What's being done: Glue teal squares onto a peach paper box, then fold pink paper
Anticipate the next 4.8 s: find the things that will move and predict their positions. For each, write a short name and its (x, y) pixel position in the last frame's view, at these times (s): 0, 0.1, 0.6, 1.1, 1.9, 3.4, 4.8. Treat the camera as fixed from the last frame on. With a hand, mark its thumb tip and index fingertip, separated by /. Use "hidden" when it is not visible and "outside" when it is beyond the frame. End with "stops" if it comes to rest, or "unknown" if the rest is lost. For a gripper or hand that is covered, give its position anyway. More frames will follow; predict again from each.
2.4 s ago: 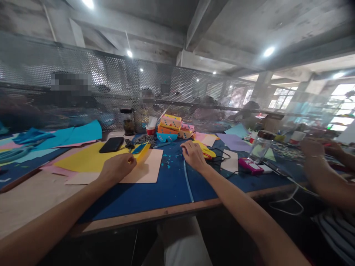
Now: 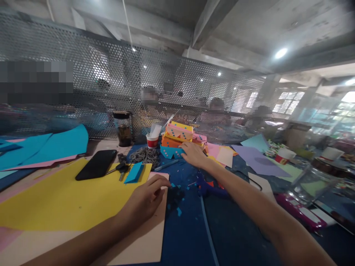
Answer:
right hand: (182, 153)/(178, 148) (182, 151)/(179, 146) (180, 152)/(177, 150) (178, 153)/(177, 143) (178, 153)/(173, 148) (185, 141)/(186, 140) (182, 141)/(181, 128)

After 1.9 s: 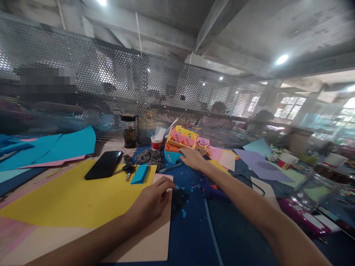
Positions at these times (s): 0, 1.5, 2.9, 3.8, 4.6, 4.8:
peach and yellow paper box with teal squares: (183, 137) (183, 137) (182, 136) (183, 136) (185, 127) (184, 127)
right hand: (182, 156)/(177, 151) (189, 144)/(190, 143) (187, 144)/(185, 131) (190, 131)/(186, 128) (192, 122)/(190, 119) (190, 125)/(187, 122)

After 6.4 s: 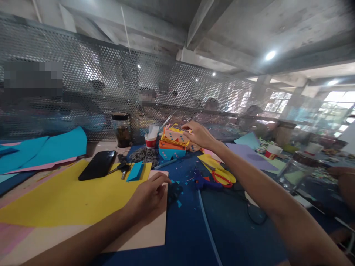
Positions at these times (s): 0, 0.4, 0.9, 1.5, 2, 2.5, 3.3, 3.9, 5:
blue hot glue gun: (205, 182) (205, 182) (205, 182) (205, 182) (205, 182) (205, 182) (205, 182) (205, 182) (223, 161)
pink paper sheet: hidden hidden hidden hidden hidden hidden (148, 212) (150, 205) (148, 202)
peach paper sheet: (141, 231) (141, 231) (141, 231) (141, 231) (141, 231) (154, 209) (111, 226) (113, 221) (110, 213)
left hand: (163, 185)/(171, 184) (161, 181)/(168, 181) (144, 175)/(143, 170) (149, 193)/(150, 176) (149, 209)/(155, 191) (146, 233)/(157, 217) (147, 200)/(140, 208) (144, 197)/(140, 201) (142, 195)/(140, 195)
right hand: (185, 133)/(182, 129) (202, 173)/(198, 173) (204, 172)/(202, 172) (201, 174)/(198, 175) (199, 176)/(196, 176) (201, 174)/(197, 174) (201, 174)/(198, 175) (202, 172)/(200, 172) (226, 166)/(225, 158)

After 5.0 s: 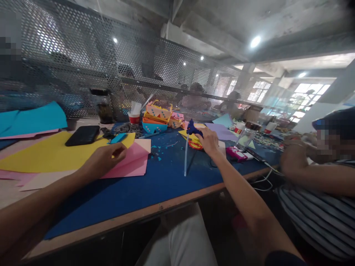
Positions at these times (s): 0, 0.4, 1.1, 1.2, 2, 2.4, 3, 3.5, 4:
blue hot glue gun: (194, 130) (200, 136) (205, 135) (206, 136) (206, 140) stops
pink paper sheet: (132, 159) (133, 159) (132, 161) (133, 160) (131, 158) (125, 158) (129, 159) (132, 168) (134, 162)
peach paper sheet: (100, 158) (101, 158) (141, 145) (142, 144) (56, 179) (48, 180) stops
left hand: (126, 152)/(125, 155) (127, 153)/(125, 155) (126, 154)/(124, 156) (127, 154)/(125, 156) (123, 150)/(122, 153) (122, 148)/(121, 151) (124, 150)/(124, 153) (136, 159)/(136, 148) (127, 164)/(138, 154)
right hand: (197, 135)/(197, 129) (203, 138)/(203, 135) (206, 139)/(209, 135) (207, 140)/(210, 136) (152, 166)/(149, 160) (143, 166)/(142, 165) (137, 157)/(136, 161) (141, 158)/(139, 162) (138, 161)/(136, 163)

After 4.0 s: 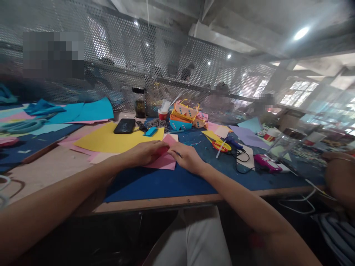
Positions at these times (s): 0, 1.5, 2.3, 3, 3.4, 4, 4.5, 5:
pink paper sheet: (165, 154) (237, 131) (200, 149) (200, 149) (200, 149) (200, 149) (197, 146) (199, 146)
peach paper sheet: (105, 157) (147, 157) (140, 160) (135, 149) (133, 148) (146, 161) (168, 164) (168, 164)
pink paper sheet: hidden (176, 170) (176, 170) (164, 160) (169, 153) (170, 171) stops
left hand: (158, 154)/(167, 147) (174, 183)/(185, 162) (168, 159)/(172, 137) (156, 148)/(158, 141) (159, 147)/(161, 141) (165, 160)/(170, 151) (165, 159)/(167, 148) (154, 154)/(154, 147)
right hand: (169, 153)/(167, 155) (284, 142)/(273, 137) (188, 175)/(184, 168) (151, 177)/(153, 163) (141, 175)/(145, 161) (186, 166)/(187, 155) (199, 160)/(198, 159) (200, 160)/(199, 159)

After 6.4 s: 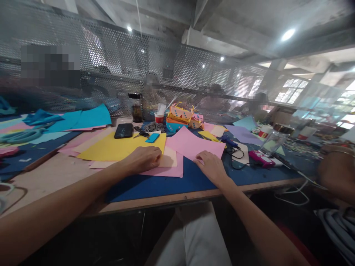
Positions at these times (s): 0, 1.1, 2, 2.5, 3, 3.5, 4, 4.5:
pink paper sheet: (194, 146) (173, 143) (179, 146) (182, 145) (183, 145) (183, 142) stops
peach paper sheet: (165, 160) (165, 160) (165, 160) (165, 160) (167, 161) (168, 161) (168, 157) (168, 149)
pink paper sheet: (166, 171) (166, 171) (166, 171) (166, 171) (167, 170) (167, 167) (169, 161) (165, 154)
right hand: (195, 159)/(197, 160) (184, 158)/(183, 158) (202, 158)/(201, 161) (209, 152)/(208, 155) (209, 147)/(208, 150) stops

